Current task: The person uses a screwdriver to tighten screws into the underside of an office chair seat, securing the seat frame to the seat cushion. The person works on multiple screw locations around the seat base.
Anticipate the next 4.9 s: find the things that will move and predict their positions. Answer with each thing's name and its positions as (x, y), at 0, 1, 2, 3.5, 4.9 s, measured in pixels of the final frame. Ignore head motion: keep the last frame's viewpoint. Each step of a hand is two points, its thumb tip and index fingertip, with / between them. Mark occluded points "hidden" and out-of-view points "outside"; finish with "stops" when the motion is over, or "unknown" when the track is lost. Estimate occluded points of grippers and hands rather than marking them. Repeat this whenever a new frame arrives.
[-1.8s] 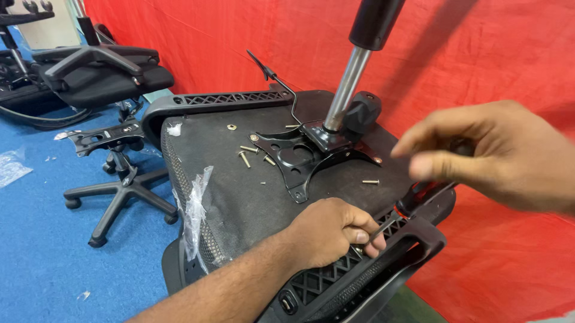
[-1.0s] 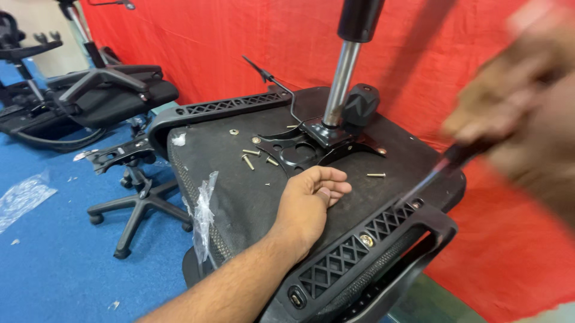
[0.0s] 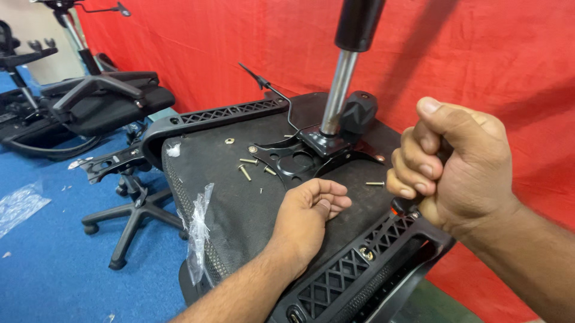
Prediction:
black and red screwdriver: (404, 203) (409, 210) (406, 192) (409, 204) (389, 198)
left hand: (331, 197)/(346, 193) (338, 201)/(353, 202) (375, 240)/(385, 246) (373, 247)/(373, 238) (374, 237)/(383, 245)
right hand: (433, 103)/(442, 150) (459, 114)/(459, 161) (431, 83)/(444, 136) (497, 100)/(446, 159) (461, 71)/(451, 155)

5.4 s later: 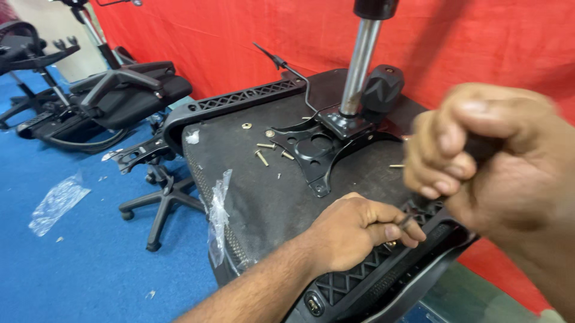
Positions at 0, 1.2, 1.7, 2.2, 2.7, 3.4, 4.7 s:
black and red screwdriver: (422, 203) (420, 195) (439, 185) (454, 178) (419, 165) (429, 166) (426, 212)
left hand: (401, 232)/(419, 237) (398, 229)/(411, 235) (394, 217)/(413, 216) (387, 213)/(400, 213) (399, 227)/(405, 233) (398, 226)/(405, 235) (394, 243)/(404, 246)
right hand: (474, 96)/(459, 144) (489, 65)/(466, 138) (517, 62)/(476, 116) outside/(496, 120) (476, 58)/(431, 90) (524, 41)/(468, 88) (507, 75)/(493, 169)

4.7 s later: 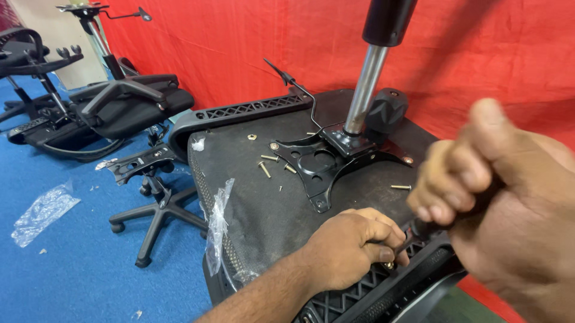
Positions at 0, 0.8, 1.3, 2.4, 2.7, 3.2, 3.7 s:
black and red screwdriver: (424, 226) (436, 199) (436, 210) (443, 203) (448, 205) (450, 204) (478, 237)
left hand: (392, 258)/(401, 261) (393, 255)/(400, 255) (402, 247)/(423, 245) (402, 240)/(419, 251) (402, 242)/(421, 250) (400, 245)/(420, 253) (368, 220)/(380, 225)
right hand: (496, 106)/(485, 188) (455, 135)/(473, 157) (518, 197)/(475, 195) (481, 206)/(445, 185) (486, 207)/(460, 190) (484, 203)/(471, 182) (516, 237)/(463, 217)

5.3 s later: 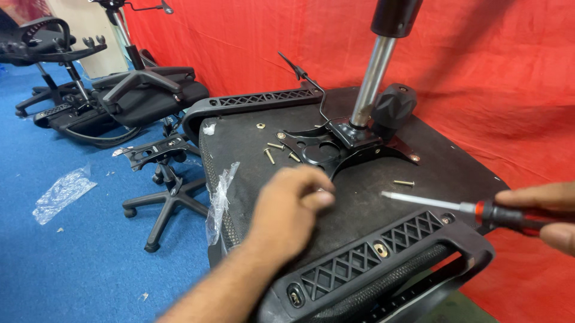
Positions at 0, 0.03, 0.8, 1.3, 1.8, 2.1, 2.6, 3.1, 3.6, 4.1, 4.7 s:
black and red screwdriver: (499, 214) (498, 210) (483, 229) (506, 194) (517, 167) (540, 167) (535, 170) (543, 166) (538, 163) (503, 172) (515, 184)
black office chair seat with armrests: (332, 175) (332, 175) (339, 177) (376, 178) (401, 178) (403, 178) (403, 178) (403, 178) (403, 178) (399, 181) (375, 184)
left hand: (338, 202)/(326, 177) (327, 200)/(307, 158) (418, 269)/(392, 216) (471, 229)/(455, 220) (463, 217)/(453, 206) (434, 200)/(431, 177) (434, 211)/(438, 189) (441, 205)/(442, 192) (494, 224)/(455, 196) (519, 293)/(488, 287) (410, 225)/(412, 240)
right hand: (545, 233)/(512, 201) (544, 229)/(514, 199) (532, 240)/(542, 219) (546, 184)/(544, 161) (532, 133)/(527, 116) (542, 128)/(563, 120) (560, 124)/(572, 121) (566, 115)/(570, 110) outside (536, 162)/(504, 154) (536, 186)/(513, 178)

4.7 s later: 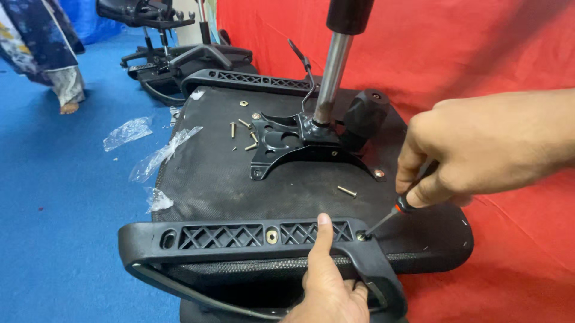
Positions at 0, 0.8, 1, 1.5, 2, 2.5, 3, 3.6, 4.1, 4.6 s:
black and red screwdriver: (411, 197) (423, 183) (406, 188) (413, 192) (413, 200) (410, 214) (453, 196) (393, 219) (379, 215) (418, 214)
black office chair seat with armrests: (304, 173) (308, 174) (307, 173) (305, 177) (308, 178) (306, 184) (316, 166) (306, 168) (307, 167) (257, 136)
left hand: (319, 218)/(337, 242) (330, 215)/(334, 255) (329, 214)/(339, 248) (332, 220)/(337, 259) (342, 224)/(326, 286) (337, 228)/(336, 284) (253, 240)/(274, 263) (169, 238)/(217, 245) (179, 237)/(179, 272) (163, 205)/(166, 176)
right hand: (425, 202)/(418, 193) (437, 192)/(419, 170) (429, 200)/(398, 182) (453, 209)/(403, 196) (428, 204)/(416, 195) (422, 220)/(419, 214) (466, 196)/(449, 181) (404, 234)/(400, 210) (396, 225)/(393, 196) (416, 201)/(415, 186)

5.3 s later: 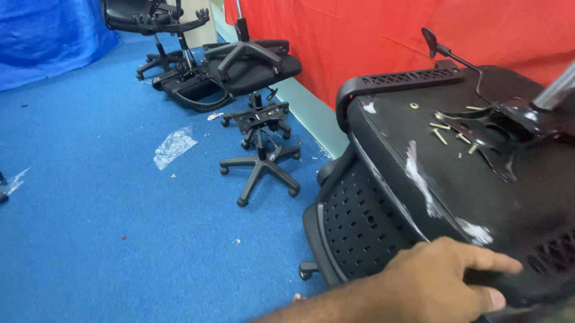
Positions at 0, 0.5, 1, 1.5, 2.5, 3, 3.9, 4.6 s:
black office chair seat with armrests: (490, 166) (546, 228) (550, 210) (543, 195) (552, 197) (553, 202) (574, 214) (574, 214)
left hand: (492, 307)/(504, 273) (419, 142)/(427, 135) (447, 157)/(437, 179) (456, 187)/(445, 209) (434, 194)/(423, 213) (415, 168)/(405, 185) (512, 180)/(527, 167) (519, 195)/(524, 188)

